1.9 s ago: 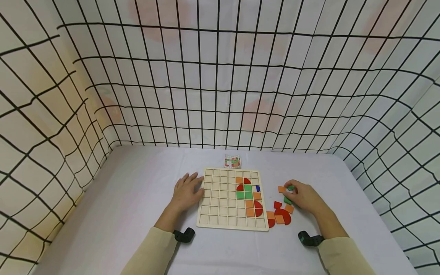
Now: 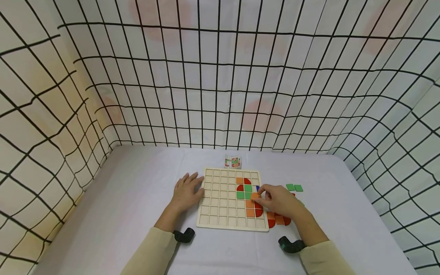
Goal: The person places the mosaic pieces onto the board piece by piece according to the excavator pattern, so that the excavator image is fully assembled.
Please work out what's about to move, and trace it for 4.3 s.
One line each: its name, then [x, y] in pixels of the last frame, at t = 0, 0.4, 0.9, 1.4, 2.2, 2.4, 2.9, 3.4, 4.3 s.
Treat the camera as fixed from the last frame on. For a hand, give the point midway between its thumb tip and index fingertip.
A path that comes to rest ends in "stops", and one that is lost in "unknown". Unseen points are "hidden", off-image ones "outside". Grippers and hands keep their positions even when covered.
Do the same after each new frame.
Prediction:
orange square tile: [255, 196] [245, 203] [241, 203] stops
orange square tile: [271, 216] [271, 216] [271, 216] [271, 216] [271, 216] [271, 216] [271, 214] [272, 211] [253, 212]
right hand: [258, 198] [249, 205] [245, 204] [247, 204] [274, 208] [274, 212] [274, 214] [275, 212] [257, 214]

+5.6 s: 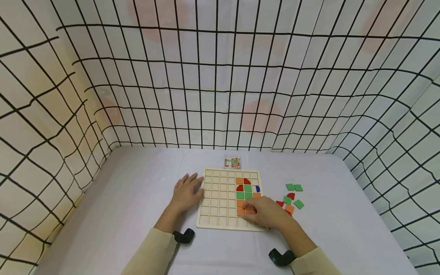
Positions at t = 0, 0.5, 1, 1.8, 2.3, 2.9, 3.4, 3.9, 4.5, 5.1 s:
red quarter-circle tile: [291, 196] [291, 196] [291, 195] [290, 195] [288, 195] [284, 191] [266, 191] [247, 190] [237, 185] [232, 181]
right hand: [245, 213] [261, 206] [288, 200] [295, 198] [293, 198] [290, 195] [271, 194] [252, 191] [242, 188] [237, 182]

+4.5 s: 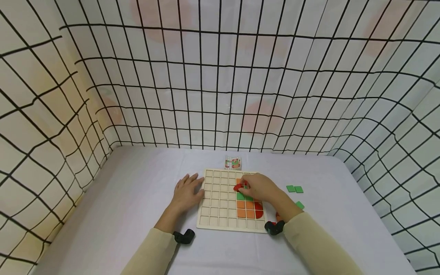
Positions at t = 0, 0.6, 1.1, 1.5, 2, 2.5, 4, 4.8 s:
green square tile: [285, 202] [285, 202] [285, 202] [285, 202] [285, 202] [285, 202] [279, 196] [249, 191]
right hand: [243, 189] [238, 183] [237, 181] [244, 179] [265, 182] [280, 196] [283, 199] [253, 193]

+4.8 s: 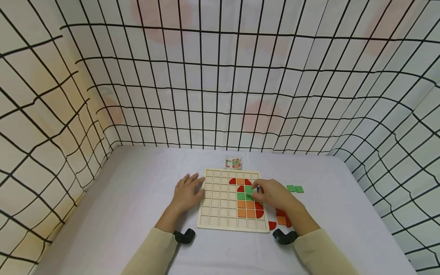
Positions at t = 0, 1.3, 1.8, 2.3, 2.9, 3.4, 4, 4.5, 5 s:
green square tile: [250, 191] [233, 188] stops
green square tile: [291, 188] [291, 188] [291, 188] [291, 188] [291, 188] [291, 188] [290, 189] [278, 188] [260, 192]
right hand: [254, 193] [237, 188] [242, 186] [265, 186] [290, 192] [295, 189] [294, 191] [283, 192] [265, 194]

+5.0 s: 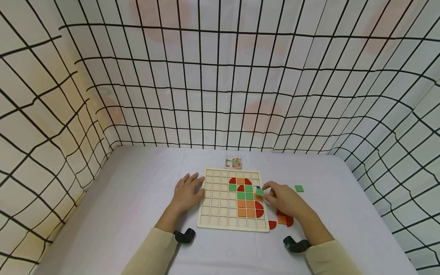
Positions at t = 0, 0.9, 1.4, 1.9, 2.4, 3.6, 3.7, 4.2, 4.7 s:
green square tile: [260, 192] [235, 195] stops
right hand: [265, 194] [239, 195] [237, 194] [252, 194] [278, 201] [279, 203] [279, 203] [277, 205] [274, 206]

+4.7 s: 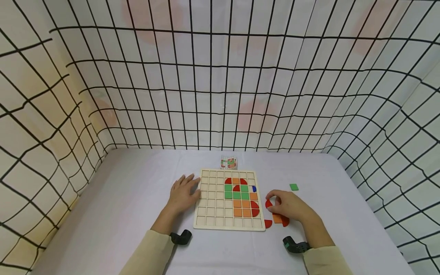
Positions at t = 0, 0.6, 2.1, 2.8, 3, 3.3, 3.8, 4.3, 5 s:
red quarter-circle tile: [269, 204] [268, 203] [229, 204] stops
red quarter-circle tile: [268, 224] [268, 224] [268, 224] [268, 224] [268, 224] [268, 224] [268, 223] [270, 214] [269, 213]
right hand: [270, 205] [271, 204] [232, 204] [238, 203] [247, 204] [261, 212] [270, 225] [272, 215] [272, 215]

